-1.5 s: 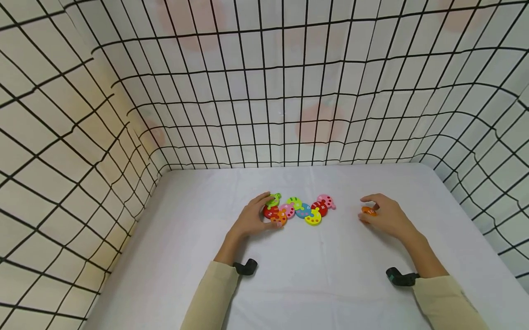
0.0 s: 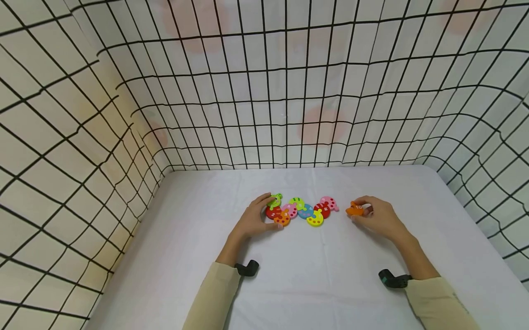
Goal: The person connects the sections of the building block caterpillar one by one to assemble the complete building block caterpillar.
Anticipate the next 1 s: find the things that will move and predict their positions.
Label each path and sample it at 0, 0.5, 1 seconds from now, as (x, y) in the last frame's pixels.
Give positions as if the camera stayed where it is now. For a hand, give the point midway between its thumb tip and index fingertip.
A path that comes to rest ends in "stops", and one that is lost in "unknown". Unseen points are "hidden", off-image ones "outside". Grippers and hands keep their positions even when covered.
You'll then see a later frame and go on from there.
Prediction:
orange caterpillar block piece: (355, 211) (344, 210) (339, 211)
right hand: (356, 210) (346, 210) (340, 210)

